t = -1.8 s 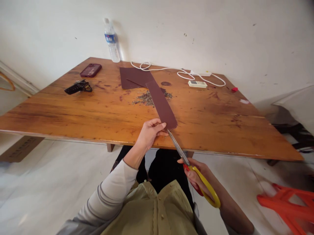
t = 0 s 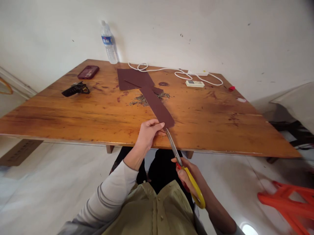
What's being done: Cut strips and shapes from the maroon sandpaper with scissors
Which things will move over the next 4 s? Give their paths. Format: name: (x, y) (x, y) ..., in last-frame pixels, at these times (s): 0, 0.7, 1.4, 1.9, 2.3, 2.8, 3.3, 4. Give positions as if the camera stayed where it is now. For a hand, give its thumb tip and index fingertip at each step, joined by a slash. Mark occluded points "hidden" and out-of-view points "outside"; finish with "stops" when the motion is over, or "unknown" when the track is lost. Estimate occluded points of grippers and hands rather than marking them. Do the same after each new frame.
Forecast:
right hand: (174, 167)/(170, 163) (170, 166)/(171, 165) (175, 170)/(172, 164) (178, 167)/(176, 163) (178, 166)/(178, 164) (175, 168)/(173, 164) (168, 169)/(166, 164) (168, 167)/(168, 168)

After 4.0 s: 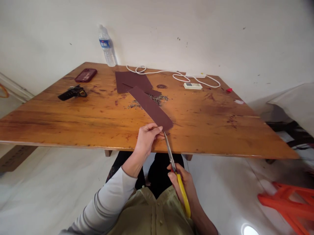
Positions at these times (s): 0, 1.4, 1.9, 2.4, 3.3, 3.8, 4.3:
maroon sandpaper strip: (151, 108) (156, 110) (156, 111) (156, 111) (152, 110) (154, 110) (153, 100)
scissors with yellow and red handles: (176, 172) (189, 163) (191, 162) (191, 161) (192, 165) (184, 165) (184, 168)
left hand: (167, 126)/(159, 131) (165, 125)/(159, 128) (163, 127)/(159, 128) (162, 128)/(158, 129) (160, 125)/(156, 127) (165, 122)/(159, 127) (163, 120)/(160, 119)
right hand: (167, 172)/(167, 172) (186, 162)/(179, 167) (188, 161)/(181, 168) (187, 160)/(182, 170) (187, 165)/(182, 167) (177, 162)/(173, 165) (181, 167)/(172, 166)

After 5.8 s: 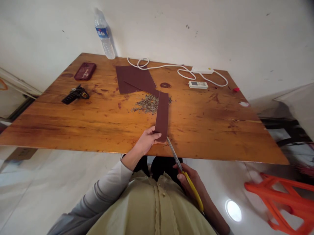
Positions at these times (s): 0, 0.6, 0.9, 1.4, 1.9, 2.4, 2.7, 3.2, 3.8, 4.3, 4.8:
maroon sandpaper strip: (162, 117) (163, 118) (163, 118) (164, 118) (164, 119) (163, 118) (162, 117) (162, 117) (156, 120) (151, 120) (149, 119)
right hand: (175, 173)/(173, 170) (179, 174)/(172, 171) (176, 172)/(173, 171) (178, 174)/(174, 170) (177, 171)/(176, 173) (179, 172)/(173, 171) (176, 172)/(170, 170) (172, 171)/(171, 173) (182, 172)/(169, 168) (178, 169)/(167, 166) unknown

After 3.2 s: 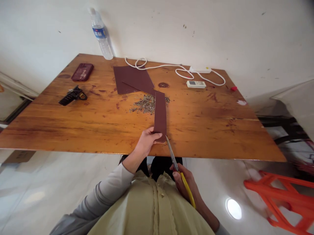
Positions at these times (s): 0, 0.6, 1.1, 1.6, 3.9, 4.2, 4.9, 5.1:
maroon sandpaper strip: (160, 117) (154, 120) (149, 120) (147, 119) (147, 113) (146, 112) (147, 114) (147, 116)
right hand: (171, 171)/(170, 173) (180, 171)/(169, 168) (177, 168)/(166, 165) unknown

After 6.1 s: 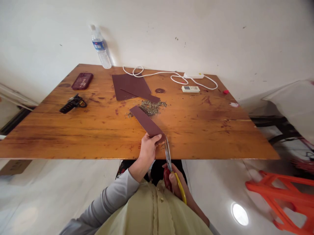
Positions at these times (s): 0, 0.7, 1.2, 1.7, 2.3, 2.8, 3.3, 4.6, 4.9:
maroon sandpaper strip: (148, 124) (145, 124) (144, 125) (143, 126) (144, 126) (143, 126) (145, 125) (159, 122) (160, 121)
scissors with yellow and red handles: (172, 172) (172, 171) (172, 172) (170, 172) (169, 169) (170, 170) (175, 169) (186, 171) (186, 171)
right hand: (165, 168)/(162, 169) (160, 169)/(159, 167) (161, 169)/(160, 165) (163, 170)/(160, 169) (158, 168)/(157, 164) (159, 168)/(158, 163) (172, 167)/(164, 167) (177, 173)/(176, 169) (178, 173)/(178, 172)

